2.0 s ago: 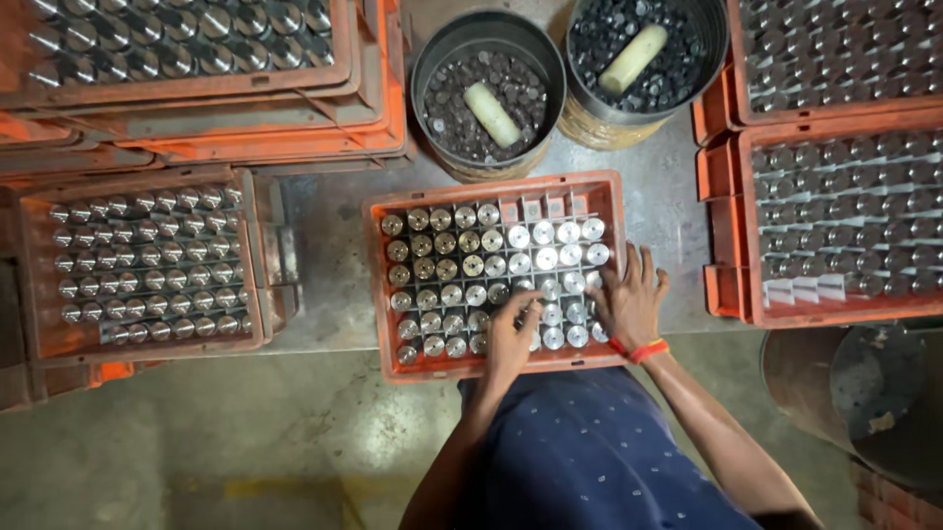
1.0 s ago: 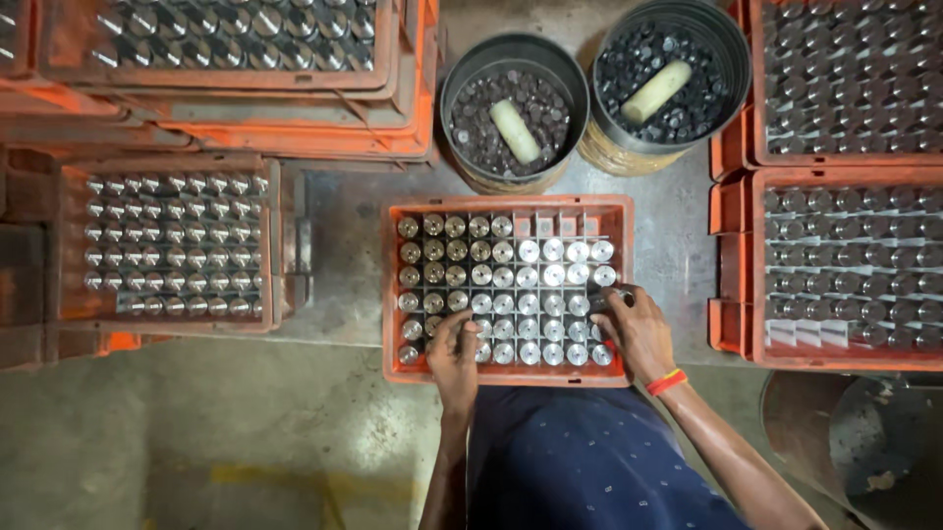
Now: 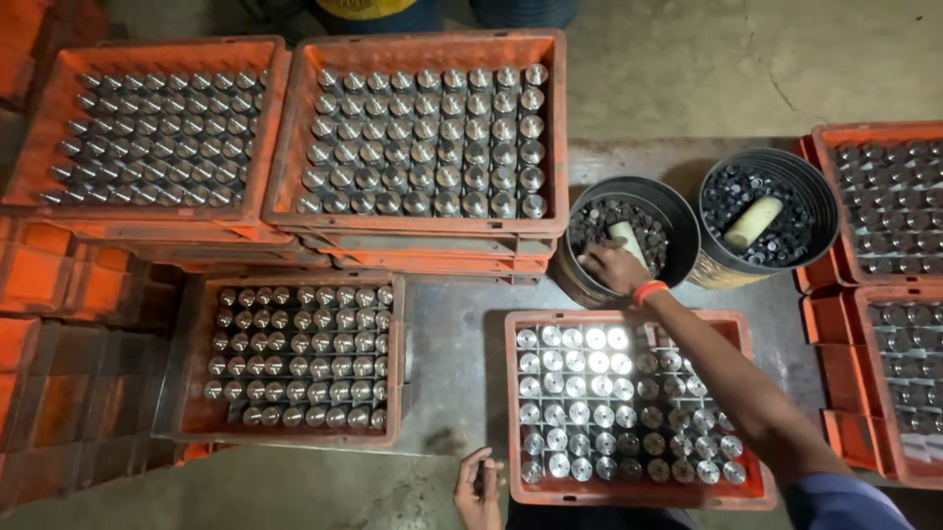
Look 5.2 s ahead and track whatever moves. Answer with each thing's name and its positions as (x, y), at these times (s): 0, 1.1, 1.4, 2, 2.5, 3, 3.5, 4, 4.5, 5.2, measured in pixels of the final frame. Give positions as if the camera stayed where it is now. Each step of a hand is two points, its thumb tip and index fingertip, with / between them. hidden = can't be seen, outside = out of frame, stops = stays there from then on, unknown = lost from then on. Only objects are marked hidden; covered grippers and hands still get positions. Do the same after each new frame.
handful of small dark caps: hidden (600, 434) (604, 467) (512, 474) (512, 476) (508, 478) (538, 457) (519, 458) (516, 443) (518, 427)
left hand: (489, 459)/(487, 448) (571, 431)/(591, 413) (579, 422)/(596, 415) (492, 450)/(506, 445) (509, 457)/(522, 444) (497, 454)/(507, 458) (530, 433)/(537, 435) (506, 428)/(519, 423) (505, 420)/(519, 417) (506, 413)/(516, 408)
right hand: (573, 254)/(578, 247) (589, 436)/(587, 430) (595, 465)/(595, 459) (554, 454)/(553, 445) (547, 460)/(542, 448) (541, 446)/(543, 436) (543, 450)/(539, 444) (534, 405)/(535, 395) (539, 385)/(538, 376) (544, 363)/(543, 354)

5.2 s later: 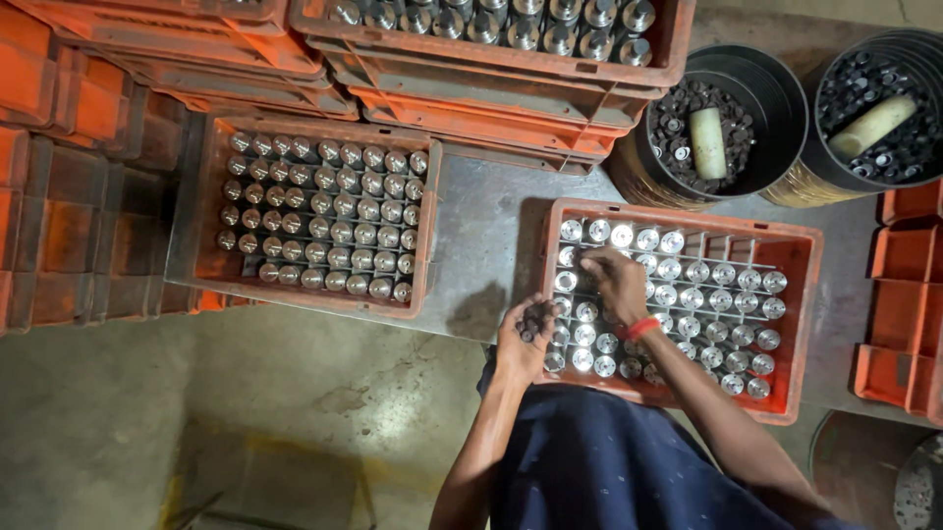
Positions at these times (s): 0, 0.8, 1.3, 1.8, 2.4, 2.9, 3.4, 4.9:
handful of small dark caps: (535, 321) (527, 309) (536, 325) (557, 347) (576, 368) (547, 353) (558, 339) hidden
left hand: (524, 307)/(536, 303) (519, 291)/(536, 292) (527, 302)/(549, 301) (551, 324)/(569, 329) (580, 356)/(582, 335) (544, 333)/(549, 333) (555, 324)/(563, 325) (540, 321)/(542, 319)
right hand: (578, 260)/(577, 252) (574, 236)/(576, 226) (562, 229)/(564, 220) (588, 352)/(585, 341) (585, 358)/(576, 358) (579, 331)/(585, 327) (595, 326)/(597, 313) (654, 140)/(655, 134)

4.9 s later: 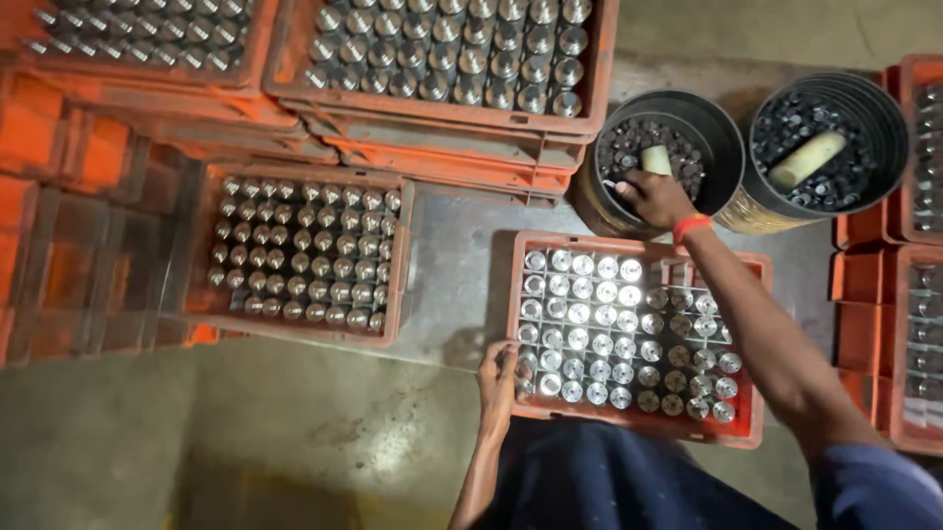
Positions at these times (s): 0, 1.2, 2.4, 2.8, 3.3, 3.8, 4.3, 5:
handful of small dark caps: hidden (573, 334) (558, 341) (550, 342) (527, 347) (543, 379) (552, 386) (547, 379)
left hand: (514, 349)/(518, 346) (558, 316)/(581, 309) (555, 318)/(556, 299) (551, 321)/(547, 318) (522, 317)/(538, 313) (535, 354)/(556, 359) (559, 363)/(571, 363) (553, 356)/(565, 348)
right hand: (612, 175)/(615, 169) (567, 309)/(567, 300) (561, 316)/(553, 322) (558, 337)/(553, 330) (562, 246)/(568, 242) (589, 384)/(588, 371) (583, 385)/(580, 370) (584, 364)/(585, 351)

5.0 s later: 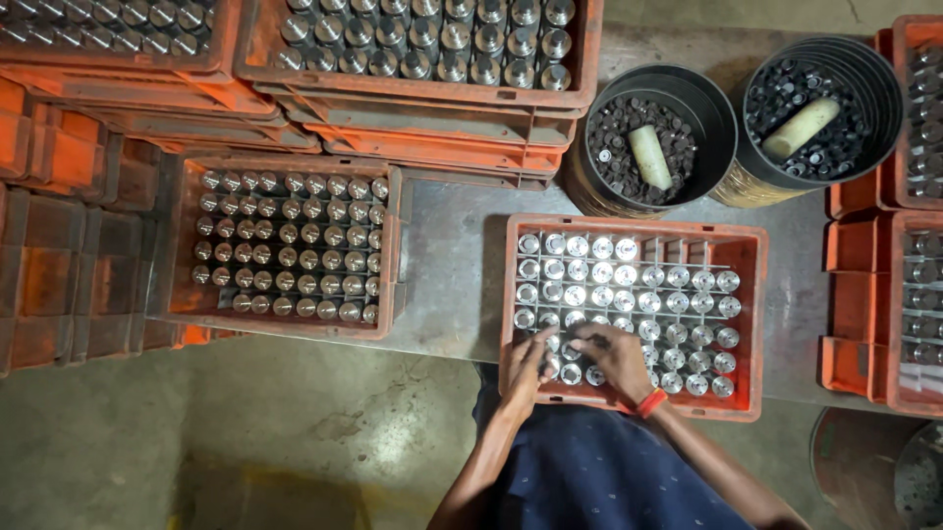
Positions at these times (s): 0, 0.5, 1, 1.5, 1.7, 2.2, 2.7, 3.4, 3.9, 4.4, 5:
handful of small dark caps: (541, 362) (537, 347) (561, 353) (543, 342) (561, 346) (543, 333) (547, 329) (552, 369) (542, 365) hidden hidden
left hand: (546, 338)/(558, 330) (534, 323)/(540, 327) (561, 327)/(564, 328) (543, 315)/(547, 321) (566, 318)/(571, 329) (546, 305)/(554, 309) (550, 306)/(553, 305) (563, 346)/(568, 347) (546, 345)/(550, 346) (512, 348)/(518, 344) (552, 332)/(575, 325)
right hand: (577, 345)/(578, 332) (575, 327)/(580, 321) (568, 338)/(565, 336) (570, 295)/(571, 290) (569, 328)/(558, 313) (570, 258)/(571, 252) (576, 247)/(579, 243) (604, 378)/(604, 368) (591, 364)/(594, 358) (590, 171)/(595, 158) (636, 241)/(615, 242)

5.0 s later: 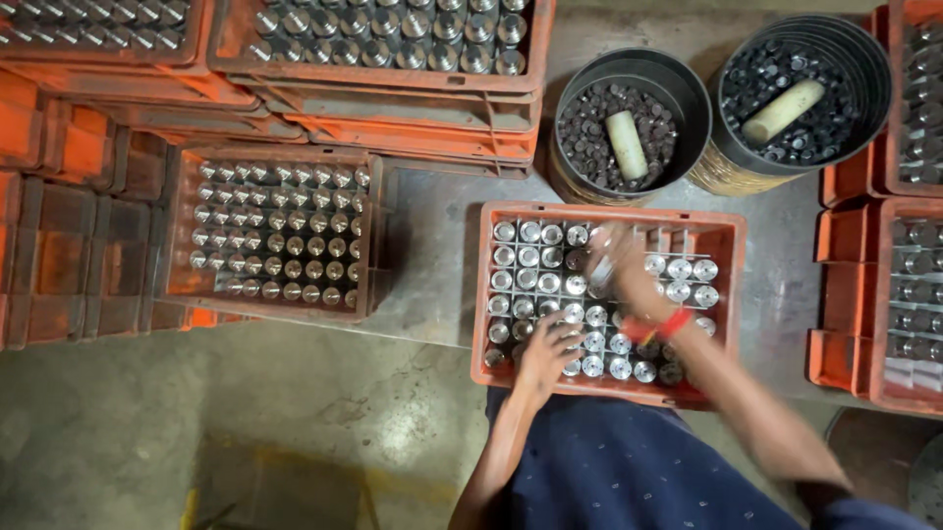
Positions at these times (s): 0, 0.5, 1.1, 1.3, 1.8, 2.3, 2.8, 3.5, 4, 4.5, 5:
handful of small dark caps: hidden (554, 366) (543, 355) (561, 356) (535, 350) (541, 340) (551, 335) (562, 328) (544, 329) (542, 314) (570, 349)
left hand: (541, 321)/(565, 315) (556, 336)/(563, 346) (542, 331)/(550, 327) (564, 331)/(569, 334) (527, 317)/(536, 330) (535, 307)/(548, 314) (545, 306)/(558, 310) (549, 292)/(569, 299) (533, 296)/(552, 294) (530, 296)/(547, 296) (575, 323)/(582, 315)
right hand: (620, 229)/(600, 231) (593, 325)/(591, 323) (572, 339)/(578, 327) (572, 347)/(565, 331) (568, 317)/(569, 307) (569, 315)/(574, 307) (589, 295)/(589, 282) (578, 298)/(576, 289) (575, 249)/(579, 240) (585, 233)/(587, 228) (578, 335)/(563, 319)

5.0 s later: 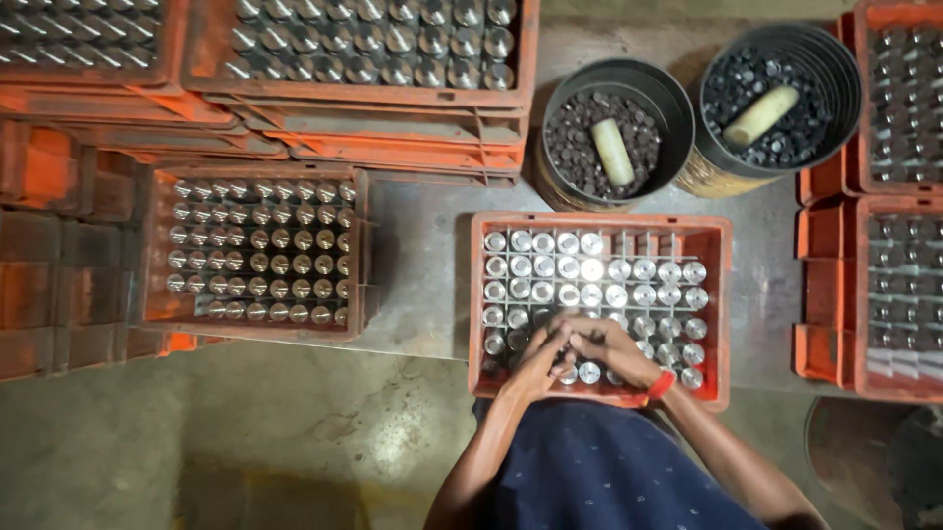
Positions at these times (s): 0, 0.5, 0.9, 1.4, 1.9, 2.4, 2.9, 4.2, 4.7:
handful of small dark caps: (561, 353) (546, 365) (580, 367) (570, 368) (561, 364) (622, 397) (576, 391) hidden (598, 357)
left hand: (565, 327)/(571, 319) (548, 342)/(554, 342) (585, 352)/(590, 350) (577, 345)/(579, 351) (557, 338)/(563, 345) (624, 383)/(617, 352) (585, 377)/(585, 369) (518, 340)/(521, 337) (586, 324)/(614, 317)
right hand: (569, 339)/(554, 324) (585, 377)/(588, 369) (596, 365)/(587, 360) (604, 368)/(604, 364) (632, 379)/(632, 372) (631, 385)/(611, 378) (638, 377)/(635, 368) (603, 129)/(604, 135) (584, 338)/(584, 332)

